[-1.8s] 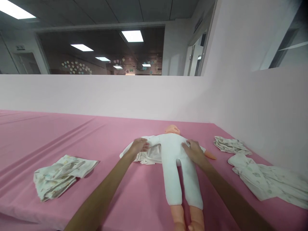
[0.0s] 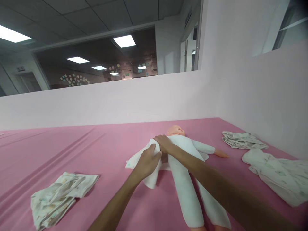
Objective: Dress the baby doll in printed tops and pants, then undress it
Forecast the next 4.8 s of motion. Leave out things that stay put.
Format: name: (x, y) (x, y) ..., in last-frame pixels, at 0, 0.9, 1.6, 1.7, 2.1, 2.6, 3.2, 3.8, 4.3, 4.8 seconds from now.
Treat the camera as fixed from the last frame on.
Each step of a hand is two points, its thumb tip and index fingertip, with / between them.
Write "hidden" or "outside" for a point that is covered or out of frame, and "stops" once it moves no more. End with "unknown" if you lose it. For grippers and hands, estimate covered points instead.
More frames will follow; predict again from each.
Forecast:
white printed long-sleeved baby top: (154, 160) (159, 160) (160, 158) (161, 159) (164, 162) (164, 162) (177, 153) (177, 153) (185, 151) (182, 150)
left hand: (159, 153)/(156, 156) (145, 167)/(147, 170) (122, 158)/(124, 153) (124, 157)/(125, 150) (174, 134)/(172, 126) (202, 148)/(202, 142) (198, 136)/(198, 133) (197, 136)/(197, 134) (194, 139)/(195, 136) (195, 141)/(195, 138)
right hand: (156, 147)/(154, 144) (166, 137)/(164, 138) (167, 139)/(165, 141) (169, 140)/(168, 139) (241, 155)/(243, 160) (233, 150)/(231, 145) (206, 148)/(202, 144) (209, 152)/(209, 159) (239, 141)/(239, 144) (202, 142)/(199, 139)

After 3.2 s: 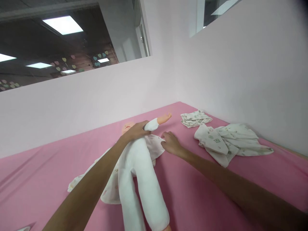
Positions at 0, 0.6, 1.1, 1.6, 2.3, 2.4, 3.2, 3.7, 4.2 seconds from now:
baby doll with white cloth body: (135, 156) (134, 158) (129, 164) (133, 164) (135, 165) (135, 164) (137, 165) (132, 168) (122, 174)
white printed long-sleeved baby top: (130, 160) (130, 161) (138, 155) (135, 156) (133, 156) (133, 156) (134, 155) (130, 158) (131, 159)
left hand: (150, 133)/(152, 129) (150, 134)/(151, 130) (146, 139)/(149, 134) (149, 140)/(149, 135) (166, 132)/(163, 130) (165, 133)/(161, 133) (158, 140)/(157, 141) (147, 144)/(147, 145) (115, 176)/(114, 183)
right hand: (163, 141)/(160, 138) (165, 145)/(167, 151) (189, 125)/(191, 127) (158, 136)/(157, 133) (159, 136)/(160, 135) (162, 133)/(162, 134) (162, 134)/(160, 131) (155, 149)/(153, 138) (153, 161)/(151, 163)

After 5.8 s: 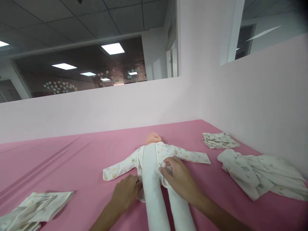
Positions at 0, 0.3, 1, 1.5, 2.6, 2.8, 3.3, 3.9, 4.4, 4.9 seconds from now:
white printed long-sleeved baby top: (157, 158) (157, 158) (157, 158) (158, 159) (157, 160) (157, 163) (158, 164) (158, 166) (157, 165) (160, 162)
left hand: (138, 184)/(137, 190) (141, 167)/(143, 167) (142, 152)/(137, 156) (154, 144)/(152, 146) (150, 146)/(151, 146) (151, 147)/(153, 146) (153, 148)/(156, 147) (152, 150)/(154, 148) (151, 150)/(153, 147) (153, 149)/(154, 145)
right hand: (163, 168)/(164, 168) (163, 169)/(162, 167) (160, 161)/(162, 157) (157, 147)/(159, 148) unknown

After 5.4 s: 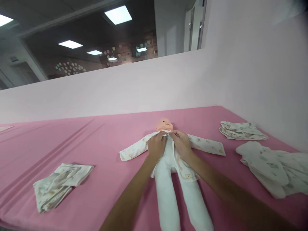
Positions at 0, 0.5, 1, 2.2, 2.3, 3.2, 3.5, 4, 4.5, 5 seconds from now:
white printed long-sleeved baby top: (170, 149) (164, 147) (165, 148) (165, 150) (165, 149) (164, 148) stops
left hand: (163, 137)/(165, 135) (159, 137)/(161, 137) (159, 138)/(160, 136) (161, 138)/(163, 138) (161, 138)/(162, 138) (158, 134)/(159, 141) (160, 135)/(161, 140) (160, 135)/(159, 139) (162, 135)/(163, 137) (162, 136)/(160, 140)
right hand: (169, 132)/(167, 134) (163, 134)/(160, 133) (163, 138)/(160, 135) (166, 139)/(161, 136) (165, 139)/(161, 135) (166, 142)/(159, 138) (166, 142)/(160, 137) (165, 140)/(163, 136) stops

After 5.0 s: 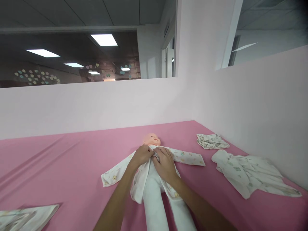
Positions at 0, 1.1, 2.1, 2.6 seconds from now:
left hand: (152, 153)/(150, 157) (151, 149)/(152, 151) stops
right hand: (156, 157)/(152, 151) (159, 149)/(156, 150) (158, 150)/(154, 147) (159, 154)/(152, 148)

